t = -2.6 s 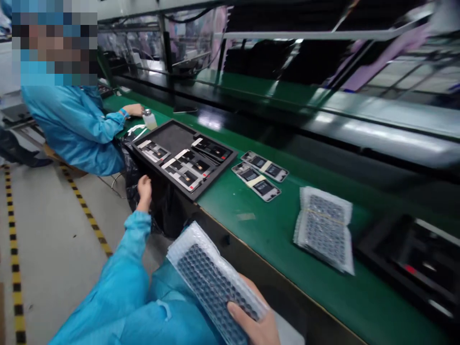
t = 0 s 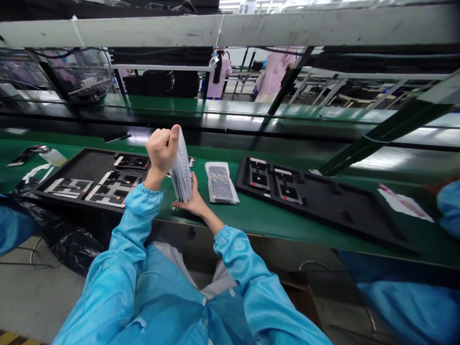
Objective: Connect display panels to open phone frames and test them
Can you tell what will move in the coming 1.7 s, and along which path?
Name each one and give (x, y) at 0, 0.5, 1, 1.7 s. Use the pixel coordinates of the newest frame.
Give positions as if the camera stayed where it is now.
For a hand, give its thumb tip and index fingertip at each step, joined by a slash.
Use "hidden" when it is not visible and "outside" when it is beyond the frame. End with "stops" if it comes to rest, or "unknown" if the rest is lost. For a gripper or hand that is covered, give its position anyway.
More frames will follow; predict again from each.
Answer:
bundle of bubble-wrap panel sleeves: (181, 167) (182, 159) (175, 134) (170, 140)
left hand: (178, 127)/(167, 148) (171, 116)/(165, 144) (127, 75)/(137, 117) (124, 85)/(128, 119)
right hand: (171, 205)/(193, 170) (171, 204)/(188, 169) (176, 197)/(181, 174) unknown

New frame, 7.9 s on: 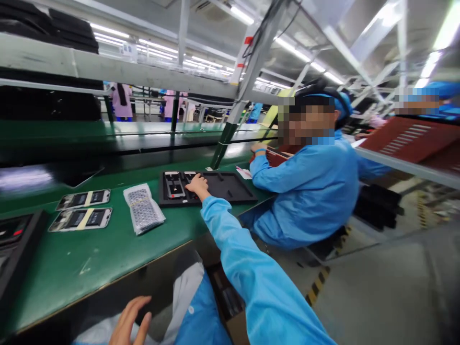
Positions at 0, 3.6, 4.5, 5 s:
bundle of bubble-wrap panel sleeves: (144, 208) (119, 221) (118, 216) (112, 224)

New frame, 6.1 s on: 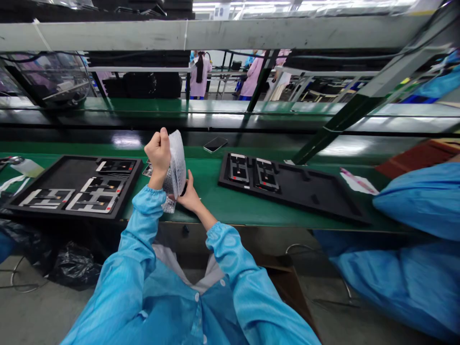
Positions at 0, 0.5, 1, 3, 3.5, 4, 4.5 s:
bundle of bubble-wrap panel sleeves: (176, 165) (167, 153) (140, 152) hidden hidden (104, 226) (140, 214)
stack of black display panels: hidden (180, 184) (168, 182) (304, 182) (293, 180) (287, 182) (287, 182)
single bubble-wrap sleeve: (169, 203) (169, 203) (169, 203) (169, 203) (169, 203) (165, 191) (183, 184)
left hand: (165, 129)/(161, 150) (144, 119)/(146, 139) (104, 115)/(110, 136) unknown
right hand: (169, 197)/(190, 170) (173, 194)/(183, 169) (168, 197)/(174, 178) (301, 177)/(300, 180) (295, 185)/(303, 182) (165, 179)/(178, 174) (181, 162)/(185, 160)

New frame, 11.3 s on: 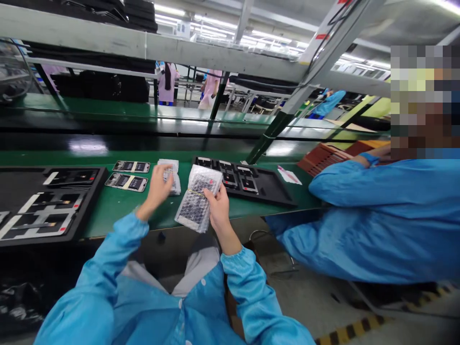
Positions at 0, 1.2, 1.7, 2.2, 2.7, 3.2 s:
bubble-wrapped bundle of display panels: (198, 198) (156, 294) (138, 322) (142, 333) (164, 306) (140, 211)
left hand: (172, 176)/(172, 169) (130, 247)/(120, 268) (50, 282)/(52, 306) (25, 248)/(27, 252) (157, 316)/(153, 278) (134, 229)/(131, 220)
right hand: (204, 188)/(214, 178) (165, 327)/(151, 282) (152, 326)/(118, 302) (162, 338)/(124, 327) (176, 314)/(145, 285) (185, 220)/(179, 210)

